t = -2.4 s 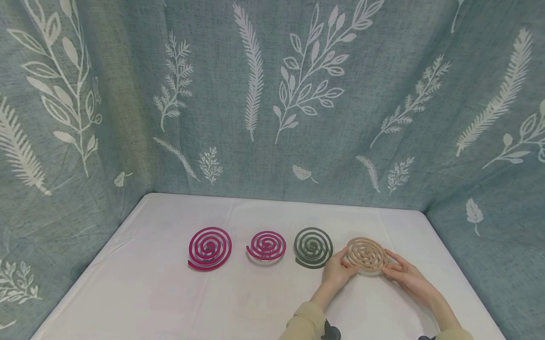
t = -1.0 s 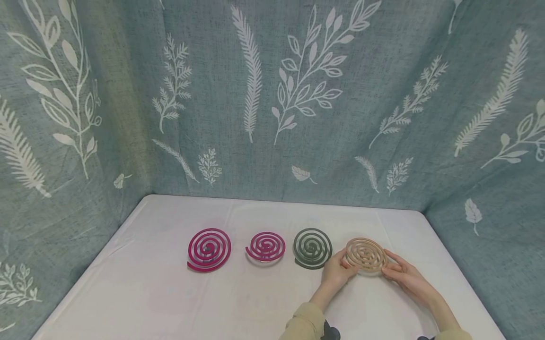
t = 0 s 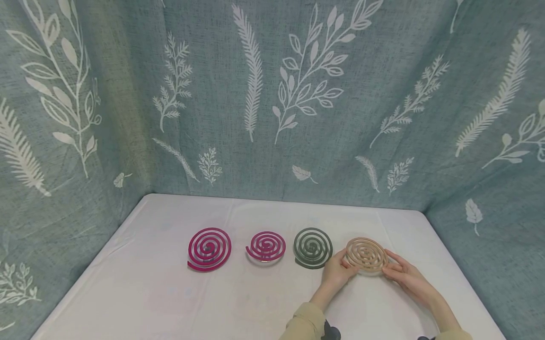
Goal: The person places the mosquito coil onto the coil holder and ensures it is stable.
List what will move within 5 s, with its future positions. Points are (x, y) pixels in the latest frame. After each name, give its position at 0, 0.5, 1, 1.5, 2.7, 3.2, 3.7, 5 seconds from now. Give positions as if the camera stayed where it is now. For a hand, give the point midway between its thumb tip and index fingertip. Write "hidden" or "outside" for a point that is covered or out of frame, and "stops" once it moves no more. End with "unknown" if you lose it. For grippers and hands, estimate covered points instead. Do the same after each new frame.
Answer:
left hand: (339, 255) (339, 254) (339, 254) (339, 255) (339, 255) (339, 255) (339, 255) (337, 272)

